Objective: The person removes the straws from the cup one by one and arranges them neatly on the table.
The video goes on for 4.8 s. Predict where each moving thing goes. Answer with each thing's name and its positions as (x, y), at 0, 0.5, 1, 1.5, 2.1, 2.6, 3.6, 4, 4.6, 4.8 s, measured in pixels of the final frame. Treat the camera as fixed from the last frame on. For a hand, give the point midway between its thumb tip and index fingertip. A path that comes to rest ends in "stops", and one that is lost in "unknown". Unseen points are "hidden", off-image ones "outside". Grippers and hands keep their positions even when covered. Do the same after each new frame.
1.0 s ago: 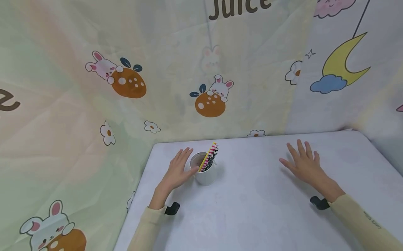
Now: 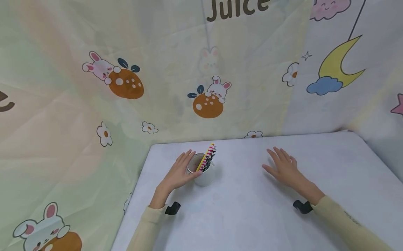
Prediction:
right hand: (268, 159) (254, 153) (239, 154) (223, 153) (215, 157) (213, 158) (211, 159) (212, 157) (215, 155) (216, 152)

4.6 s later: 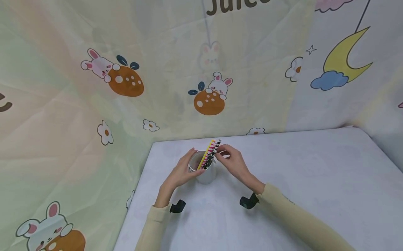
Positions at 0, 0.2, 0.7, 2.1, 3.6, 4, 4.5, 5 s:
black and white striped straw: (212, 154) (214, 151) (216, 149) (231, 137) (238, 138) (242, 143) (245, 146) (246, 149)
right hand: (217, 153) (217, 150) (219, 146) (237, 134) (236, 140) (238, 142) (241, 144) (241, 148)

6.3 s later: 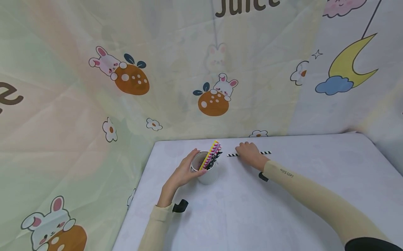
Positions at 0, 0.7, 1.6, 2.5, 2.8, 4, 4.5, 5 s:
pink and white striped straw: hidden hidden hidden hidden hidden (211, 155) (213, 151) (218, 146)
right hand: (243, 153) (241, 152) (223, 153) (217, 157) (216, 157) (218, 154) (219, 150) (223, 143)

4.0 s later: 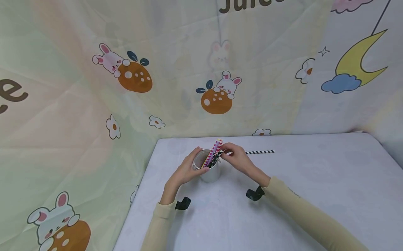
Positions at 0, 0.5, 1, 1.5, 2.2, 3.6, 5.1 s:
pink and white striped straw: (213, 154) (216, 149) (220, 145) (227, 138) (236, 130) (252, 163) (253, 161)
right hand: (221, 153) (222, 148) (225, 142) (231, 135) (240, 124) (242, 163) (244, 162)

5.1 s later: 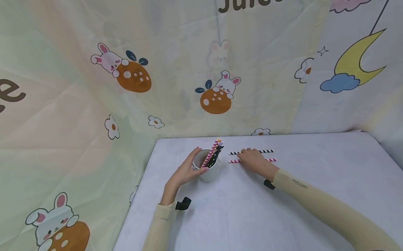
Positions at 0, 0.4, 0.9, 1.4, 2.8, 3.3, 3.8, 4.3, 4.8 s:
right hand: (243, 161) (244, 161) (243, 162) (235, 151) (222, 149) (219, 152) (218, 153) (218, 152) (220, 150)

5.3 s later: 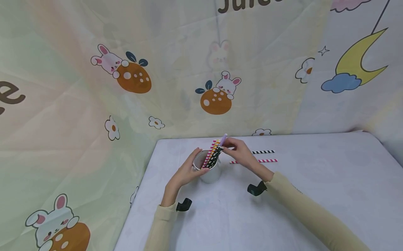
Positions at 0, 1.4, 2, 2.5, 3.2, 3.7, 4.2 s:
light purple straw: (219, 149) (227, 139) (236, 133) (237, 141) (245, 156) (251, 161) (254, 166)
right hand: (221, 148) (230, 137) (239, 131) (240, 137) (239, 158) (243, 164) (245, 167)

